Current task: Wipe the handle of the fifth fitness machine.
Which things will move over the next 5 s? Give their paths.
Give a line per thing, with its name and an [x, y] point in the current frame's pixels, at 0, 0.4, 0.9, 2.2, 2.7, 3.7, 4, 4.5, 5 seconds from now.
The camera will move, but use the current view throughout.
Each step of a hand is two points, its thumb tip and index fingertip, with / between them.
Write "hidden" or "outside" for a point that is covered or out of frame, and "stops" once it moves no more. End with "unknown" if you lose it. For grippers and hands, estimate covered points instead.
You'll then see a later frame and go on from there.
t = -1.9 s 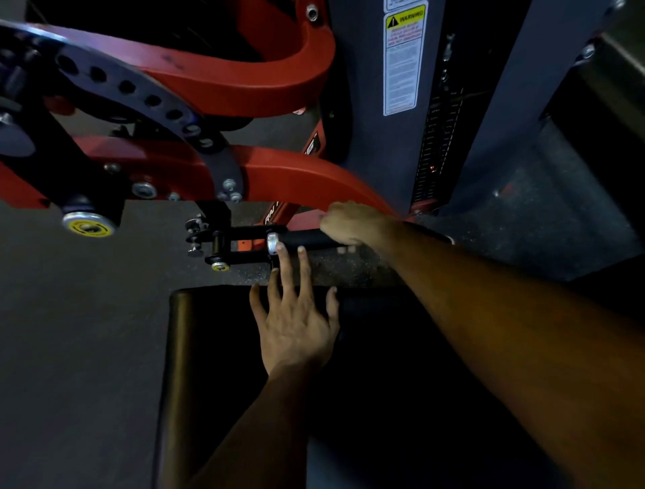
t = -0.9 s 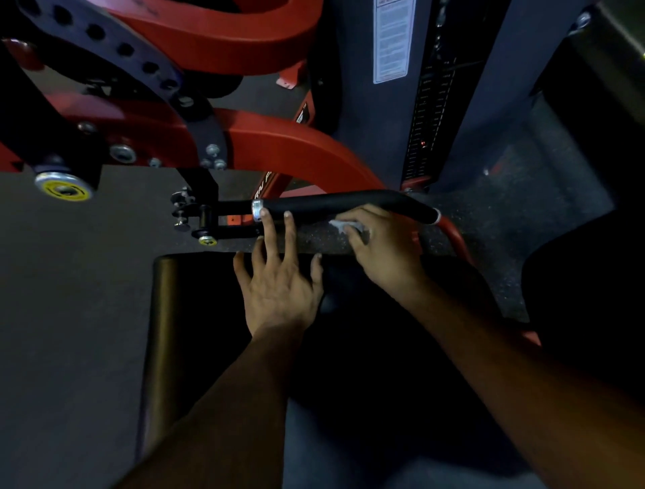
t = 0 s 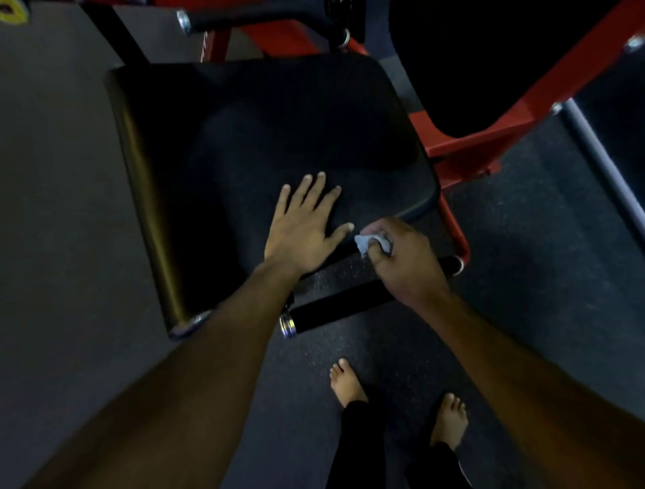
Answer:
crumpled grey-white wipe: [371, 244] [456, 247] [446, 275] hidden [442, 249] [440, 251] [434, 250] [432, 256] [443, 254]
left hand: [349, 222]/[334, 190] [355, 280]/[329, 302] [346, 277]/[323, 308] [336, 276]/[324, 291] [395, 294]/[387, 283] [397, 295]/[395, 295] [400, 294]/[397, 295] [398, 294]/[395, 289] [400, 295]/[394, 285]
right hand: [372, 243]/[364, 236] [455, 244]/[456, 240] [443, 275]/[432, 265] [431, 261]/[406, 269] [450, 247]/[438, 245] [449, 247]/[430, 254] [437, 260]/[413, 265] [439, 246]/[433, 266] [456, 248]/[436, 259]

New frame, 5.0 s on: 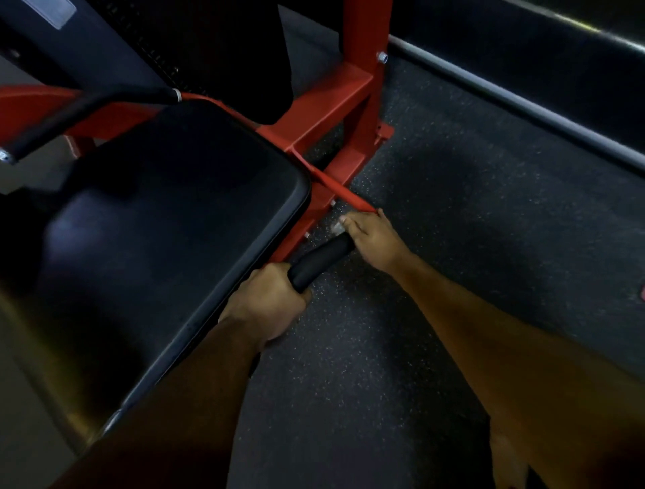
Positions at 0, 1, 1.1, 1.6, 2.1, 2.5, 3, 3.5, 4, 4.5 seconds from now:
crumpled grey-white wipe: [339, 228] hidden hidden hidden hidden hidden hidden [338, 265] hidden hidden
left hand: [311, 289]/[302, 282] [325, 270]/[305, 294] [325, 269]/[305, 294] [324, 270]/[303, 295] [324, 269]/[302, 297] [321, 269]/[306, 293] [312, 258]/[299, 291] [311, 255]/[294, 221] [308, 257]/[293, 222] [322, 262]/[299, 243]
right hand: [345, 216]/[337, 236] [350, 243]/[331, 242] [342, 251]/[330, 247] [353, 243]/[330, 237] [363, 242]/[335, 236] [349, 251]/[311, 257] [380, 229]/[329, 238] [382, 236]/[325, 237] [341, 248]/[301, 257] [318, 222]/[333, 244]

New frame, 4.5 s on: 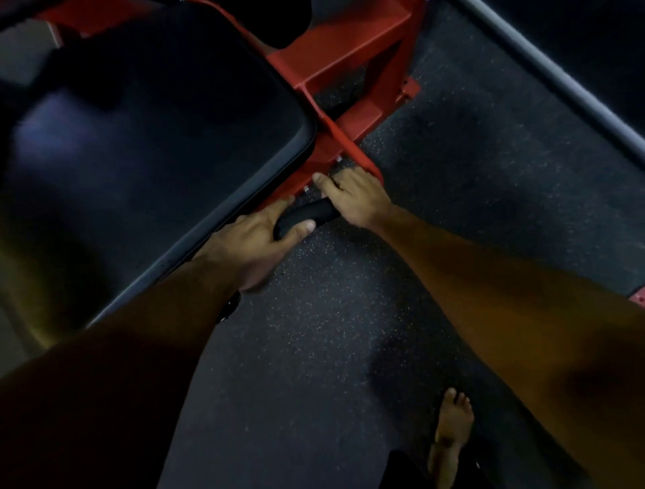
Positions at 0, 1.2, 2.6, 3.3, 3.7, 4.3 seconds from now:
left hand: [313, 219]/[292, 195] [307, 246]/[296, 239] [299, 250]/[290, 242] [302, 249]/[290, 241] [299, 243]/[296, 251] [152, 279]/[182, 321]
right hand: [317, 175]/[330, 202] [293, 197]/[285, 214] [346, 207]/[340, 189] [367, 182]/[343, 190] [304, 203]/[294, 180] [205, 250]/[229, 261]

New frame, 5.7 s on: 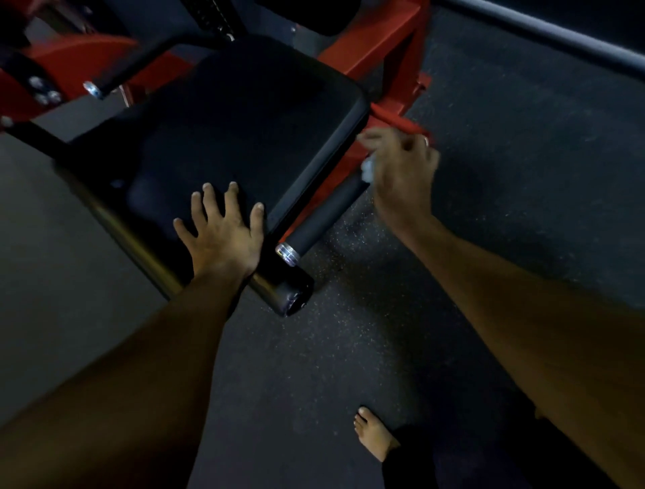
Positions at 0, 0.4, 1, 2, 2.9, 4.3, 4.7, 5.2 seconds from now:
crumpled grey-white wipe: [369, 169] [376, 174] [385, 179] [408, 168] hidden hidden hidden hidden

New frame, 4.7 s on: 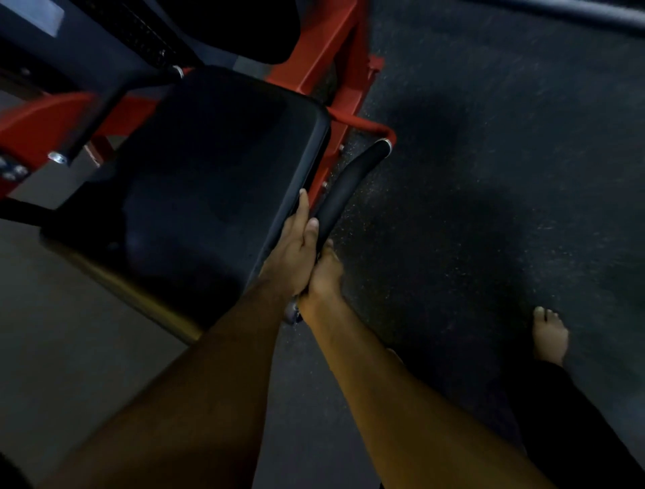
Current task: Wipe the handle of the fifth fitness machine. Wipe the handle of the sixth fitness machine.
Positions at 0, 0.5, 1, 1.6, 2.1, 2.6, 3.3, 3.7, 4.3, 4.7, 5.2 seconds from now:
crumpled grey-white wipe: hidden hidden [338, 387] [377, 193] [326, 274] outside hidden hidden hidden hidden hidden
left hand: [313, 220]/[300, 191] [290, 281]/[290, 268] [326, 372]/[341, 356] [322, 288]/[297, 248] [321, 305]/[303, 251] outside unknown
right hand: [326, 242]/[297, 242] [297, 288]/[291, 308] [339, 373]/[346, 350] [373, 192]/[369, 196] [320, 272]/[321, 272] outside unknown

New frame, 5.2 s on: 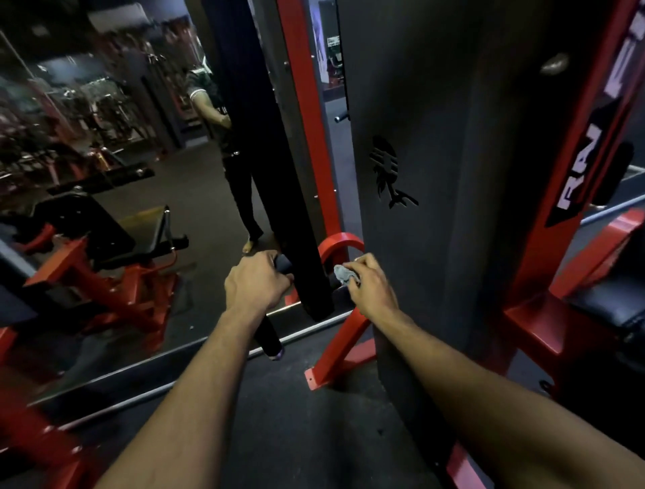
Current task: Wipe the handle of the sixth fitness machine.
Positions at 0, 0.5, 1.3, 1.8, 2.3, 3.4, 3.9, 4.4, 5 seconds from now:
crumpled grey-white wipe: [346, 274] [348, 267] [347, 257] [323, 258] [314, 261] hidden hidden hidden hidden
left hand: [290, 274]/[281, 266] [288, 270]/[276, 268] [284, 264]/[272, 262] [282, 261]/[269, 260] [278, 257]/[265, 255] [277, 255]/[260, 255] [276, 255]/[258, 253] [278, 258]/[260, 256] [278, 257]/[265, 255]
right hand: [353, 281]/[344, 268] [350, 267]/[348, 264] [350, 259]/[346, 254] [326, 261]/[323, 261] [315, 273]/[308, 266] unknown

